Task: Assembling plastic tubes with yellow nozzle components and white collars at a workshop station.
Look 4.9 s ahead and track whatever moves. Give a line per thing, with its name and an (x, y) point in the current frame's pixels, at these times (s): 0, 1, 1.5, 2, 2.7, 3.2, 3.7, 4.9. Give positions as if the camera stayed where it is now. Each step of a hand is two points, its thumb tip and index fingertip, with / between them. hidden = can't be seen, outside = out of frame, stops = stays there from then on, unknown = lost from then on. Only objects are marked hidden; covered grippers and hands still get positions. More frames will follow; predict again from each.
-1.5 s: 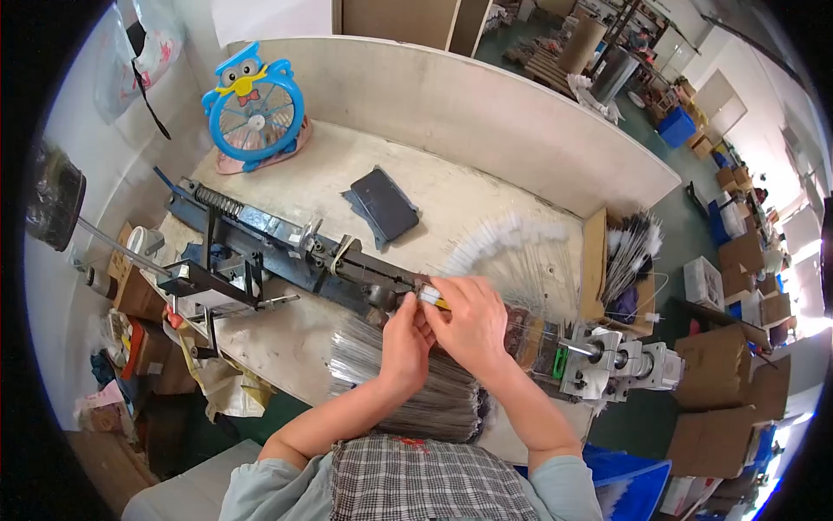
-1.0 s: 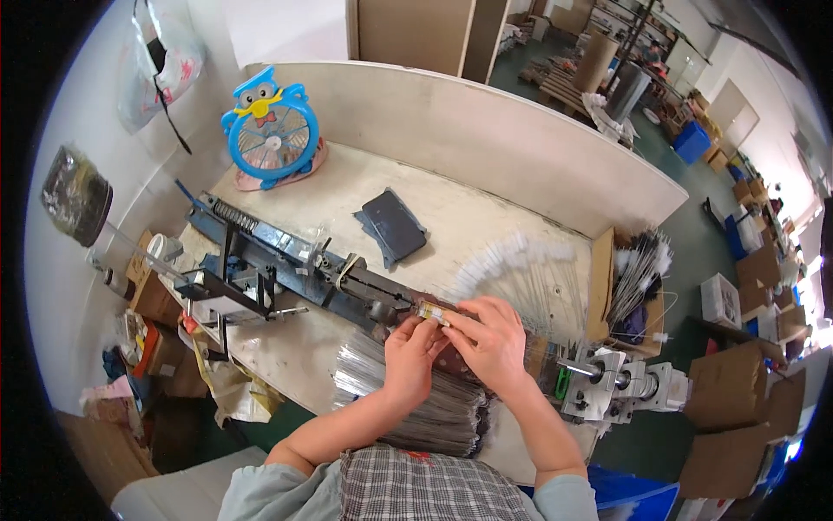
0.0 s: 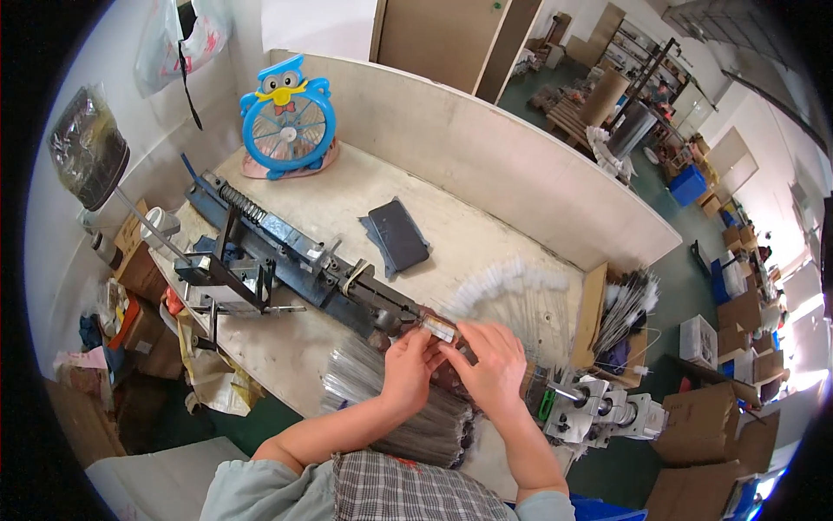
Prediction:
yellow brass comb tool: (440, 326) (432, 340) (432, 340) (432, 340) (432, 340) (432, 340) (432, 340) (449, 356)
white-wrapped clamp lever: hidden (423, 359) (423, 359) (355, 333) (347, 330) (347, 330) (403, 356) (400, 354)
wire brush with white bristles: (440, 331) (466, 337) (466, 337) (466, 337) hidden hidden hidden hidden
black dispenser crank handle: (212, 328) (195, 316) (211, 327) stops
left hand: (425, 330)/(438, 330) (186, 312)/(196, 314) (326, 350)/(338, 347) (357, 333)/(380, 355) (494, 334)/(498, 327) (357, 330)/(372, 350) (411, 351)/(403, 356) (289, 324)/(294, 329)
right hand: (452, 348)/(462, 327) (476, 418)/(475, 414) (495, 412)/(497, 408) (521, 418)/(519, 409) (531, 379)/(533, 376) (416, 323)/(419, 321) (439, 326)/(441, 318) (464, 362)/(463, 346)

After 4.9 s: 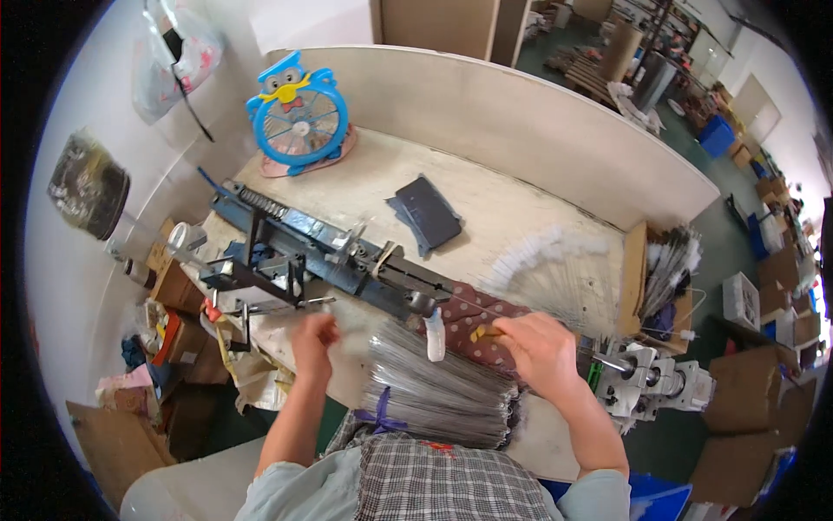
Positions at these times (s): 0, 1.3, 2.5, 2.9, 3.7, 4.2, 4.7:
yellow brass comb tool: (485, 333) (473, 311) (473, 299) (471, 300) (473, 304) (464, 321) (464, 321)
wire brush with white bristles: hidden (465, 305) (469, 307) (472, 308) (478, 311) (494, 311) (494, 311)
left hand: (322, 317)/(328, 322) (447, 297)/(471, 306) (460, 310)/(468, 306) (461, 309)/(467, 307) (425, 301)/(465, 309) (298, 316)/(311, 314) (251, 330)/(264, 327)
right hand: (502, 339)/(499, 322) (478, 308)/(480, 302) (484, 324)/(485, 306) (478, 322)/(482, 301) (497, 330)/(502, 321) (503, 390)/(507, 381) (520, 391)/(520, 388)

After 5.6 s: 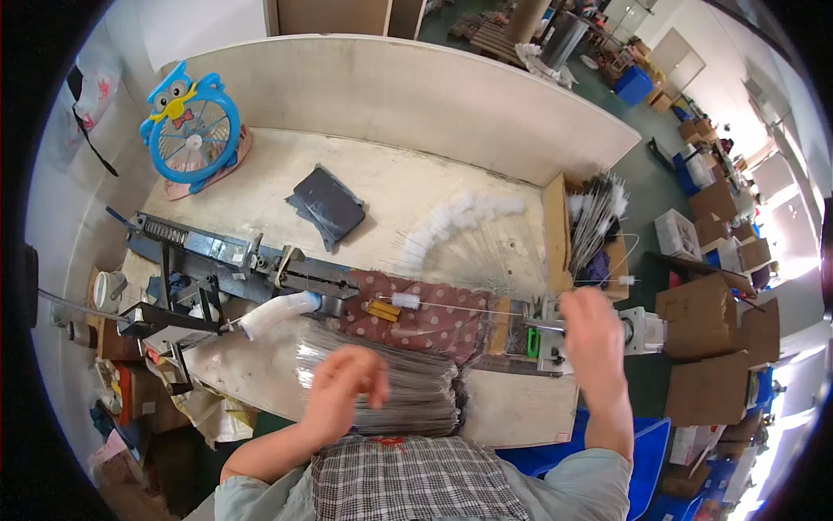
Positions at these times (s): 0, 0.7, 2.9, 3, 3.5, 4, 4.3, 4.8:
yellow brass comb tool: (383, 311) (383, 311) (399, 335) (407, 325) (436, 305) (384, 285) (396, 300) (382, 293)
wire brush with white bristles: hidden hidden hidden hidden (421, 303) (382, 295) (376, 299) (384, 301)
left hand: (363, 358)/(379, 364) (456, 288)/(457, 284) (234, 328)/(241, 332) (234, 326)/(241, 331) (414, 310)/(420, 311) (379, 299)/(387, 305) (373, 299)/(391, 312) (371, 300)/(386, 301)
right hand: (573, 320)/(567, 308) (504, 318)/(503, 314) (408, 343)/(408, 329) (419, 336)/(415, 321) (450, 313)/(449, 299) (397, 293)/(397, 284) (399, 295)/(399, 292) (393, 309)/(393, 291)

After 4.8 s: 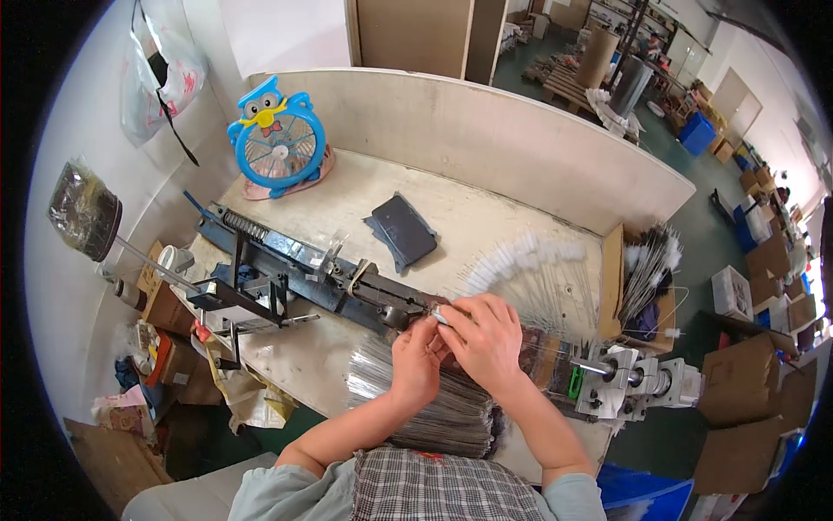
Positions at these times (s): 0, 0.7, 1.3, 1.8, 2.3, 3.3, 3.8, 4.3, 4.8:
yellow brass comb tool: (439, 313) (440, 307) (444, 309) (447, 307) (446, 308) (433, 333) stops
white-wrapped clamp lever: (410, 348) (410, 348) (410, 348) (410, 348) (410, 348) (410, 348) (410, 348) (430, 349) (358, 326)
wire brush with white bristles: (440, 317) (435, 318) (431, 320) (437, 322) (437, 320) (459, 323) stops
left hand: (428, 317)/(441, 321) (430, 318)/(437, 316) (426, 320)/(439, 318) (438, 319)/(441, 313) (442, 321)/(444, 313) (269, 339)/(277, 334) (241, 349)/(250, 346) (450, 343)/(459, 347) (378, 333)/(411, 363)
right hand: (447, 327)/(449, 310) (453, 331)/(450, 313) (446, 327)/(450, 308) (456, 328)/(457, 314) (458, 332)/(461, 314) (496, 396)/(497, 388) (516, 397)/(513, 390) (515, 395)/(509, 386) (621, 358)/(619, 344)

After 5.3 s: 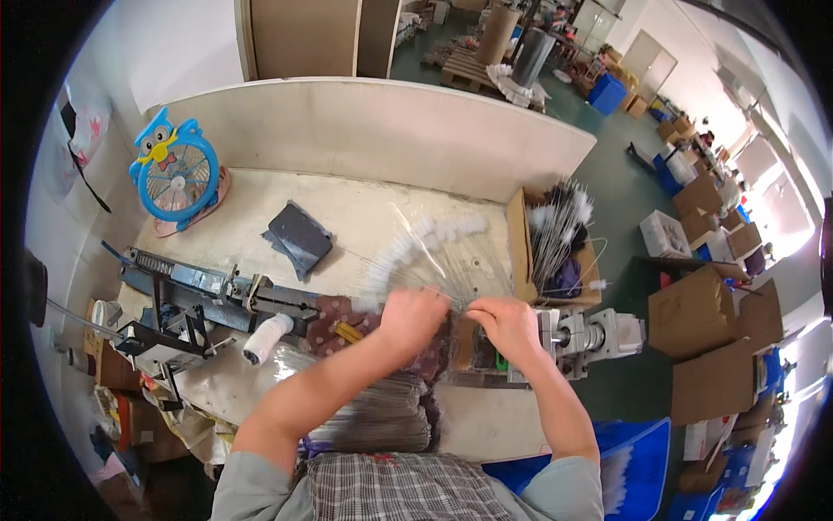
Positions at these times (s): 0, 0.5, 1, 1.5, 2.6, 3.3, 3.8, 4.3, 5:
yellow brass comb tool: (349, 333) (349, 333) (349, 333) (342, 331) (386, 317) (353, 295) (363, 311) (344, 306) (344, 308)
white-wrapped clamp lever: (267, 339) (267, 339) (334, 355) (318, 344) stops
wire brush with white bristles: hidden hidden hidden hidden (370, 326) (340, 310) (345, 313) (338, 310) (346, 314)
left hand: (436, 316)/(435, 311) (322, 364)/(322, 358) (346, 354)/(329, 368) (339, 355)/(333, 347) (363, 338)/(374, 341) (339, 319)/(347, 320) (320, 313)/(355, 315) (336, 319)/(345, 313) (332, 320)/(344, 313)
right hand: (479, 311)/(479, 308) (348, 323)/(352, 317) (334, 318)/(337, 315) (355, 346)/(352, 332) (399, 318)/(396, 307) (368, 300)/(370, 291) (359, 319)/(362, 313) (356, 323)/(350, 309) (358, 328)/(350, 309)

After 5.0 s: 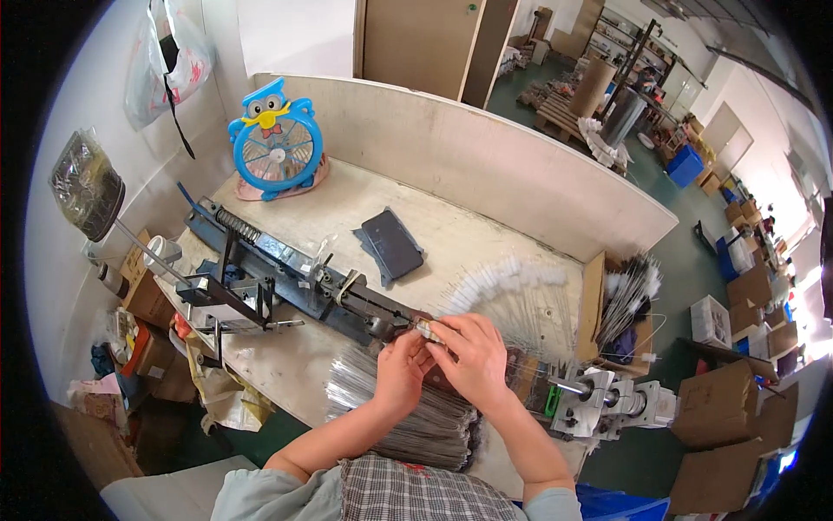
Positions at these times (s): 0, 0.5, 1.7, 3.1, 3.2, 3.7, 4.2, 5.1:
white-wrapped clamp lever: (405, 359) (405, 359) (405, 359) (405, 359) (405, 359) (408, 365) (355, 332) (355, 332)
black dispenser crank handle: (217, 345) (217, 345) (217, 345) (191, 330) (195, 333) (231, 347) stops
left hand: (411, 333)/(424, 329) (408, 329)/(423, 334) (423, 330)/(428, 330) (176, 329)/(185, 339) (184, 332)/(194, 340) (403, 362)/(403, 357) (422, 382)/(430, 397) (450, 421)/(472, 411)
right hand: (436, 346)/(436, 327) (433, 343)/(438, 322) (445, 348)/(447, 332) (464, 410)/(468, 409) (471, 409)/(474, 409) (476, 410)/(474, 406) (488, 408)/(484, 401) (552, 366)/(551, 360)

